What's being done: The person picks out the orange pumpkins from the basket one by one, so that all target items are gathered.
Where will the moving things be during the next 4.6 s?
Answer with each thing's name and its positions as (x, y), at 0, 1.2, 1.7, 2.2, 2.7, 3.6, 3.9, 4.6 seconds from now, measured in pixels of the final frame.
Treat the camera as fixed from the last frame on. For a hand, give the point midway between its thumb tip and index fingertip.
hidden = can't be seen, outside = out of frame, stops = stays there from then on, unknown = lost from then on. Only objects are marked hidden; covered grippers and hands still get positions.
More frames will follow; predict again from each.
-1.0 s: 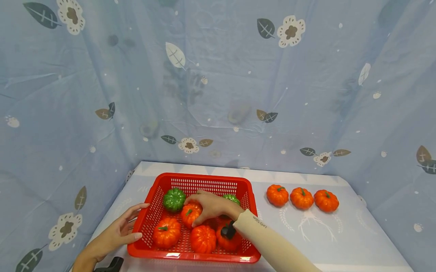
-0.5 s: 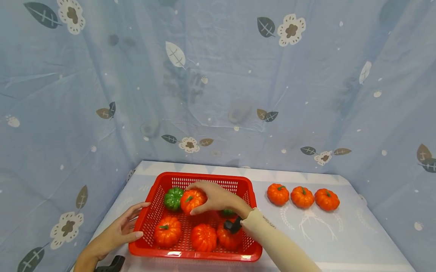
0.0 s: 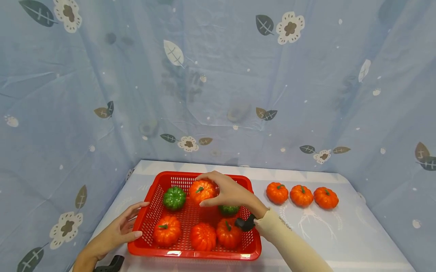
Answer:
orange pumpkin: (202, 193) (241, 191) (258, 195) (274, 200) (283, 209) (286, 213) stops
right hand: (196, 193) (236, 192) (255, 194) (271, 199) (280, 207) (283, 211) (284, 207) (267, 184)

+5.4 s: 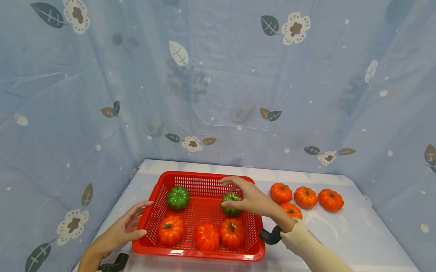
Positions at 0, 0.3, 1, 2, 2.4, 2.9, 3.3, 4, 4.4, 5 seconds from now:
orange pumpkin: (206, 236) (206, 236) (206, 236) (210, 236) (210, 236) (205, 221) (216, 208) (239, 199) (251, 200) (268, 201)
right hand: (219, 194) (204, 207) (197, 232) (201, 236) (203, 239) (198, 221) (211, 207) (235, 198) (248, 199) (266, 200)

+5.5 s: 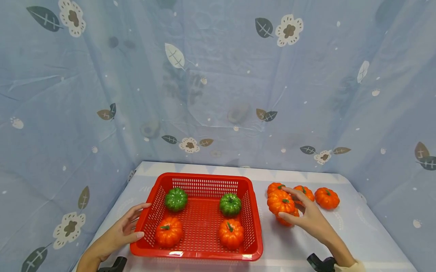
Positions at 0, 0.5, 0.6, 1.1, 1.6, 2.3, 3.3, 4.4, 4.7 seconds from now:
orange pumpkin: (281, 203) (297, 207) (299, 208) (312, 213) (315, 218) stops
right hand: (279, 201) (296, 205) (299, 206) (311, 210) (316, 215) (314, 214) (309, 199) (244, 192) (226, 206)

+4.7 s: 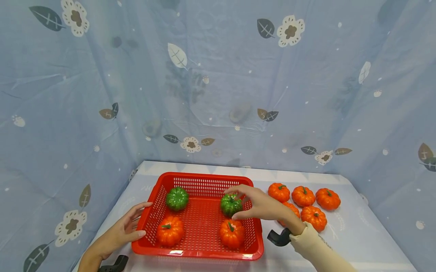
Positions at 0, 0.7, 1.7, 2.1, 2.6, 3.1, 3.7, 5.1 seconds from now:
orange pumpkin: (232, 233) (231, 233) (213, 230) (210, 227) (208, 217) (219, 207) (230, 201) (274, 201)
right hand: (227, 206) (224, 233) (205, 231) (203, 228) (202, 218) (213, 206) (224, 201) (272, 199)

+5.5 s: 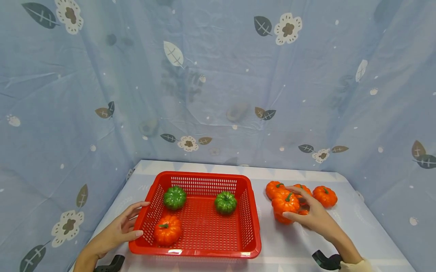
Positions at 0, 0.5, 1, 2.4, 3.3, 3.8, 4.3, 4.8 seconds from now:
orange pumpkin: (285, 203) (304, 206) (324, 209) (337, 218) stops
right hand: (284, 200) (302, 203) (325, 206) (338, 213) (339, 198) (307, 183) (264, 179) (226, 183)

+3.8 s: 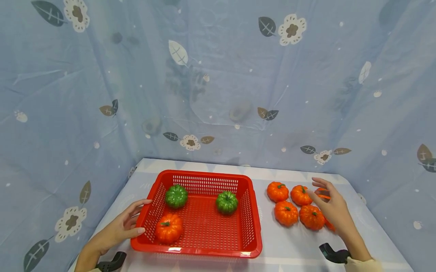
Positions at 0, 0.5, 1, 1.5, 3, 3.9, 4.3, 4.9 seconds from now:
orange pumpkin: (169, 228) (169, 228) (169, 228) (169, 228) (169, 228) (171, 217) (175, 206) (193, 197)
right hand: (309, 185) (266, 179) (228, 182) (195, 192) (163, 226) (163, 219) (169, 208) (187, 199)

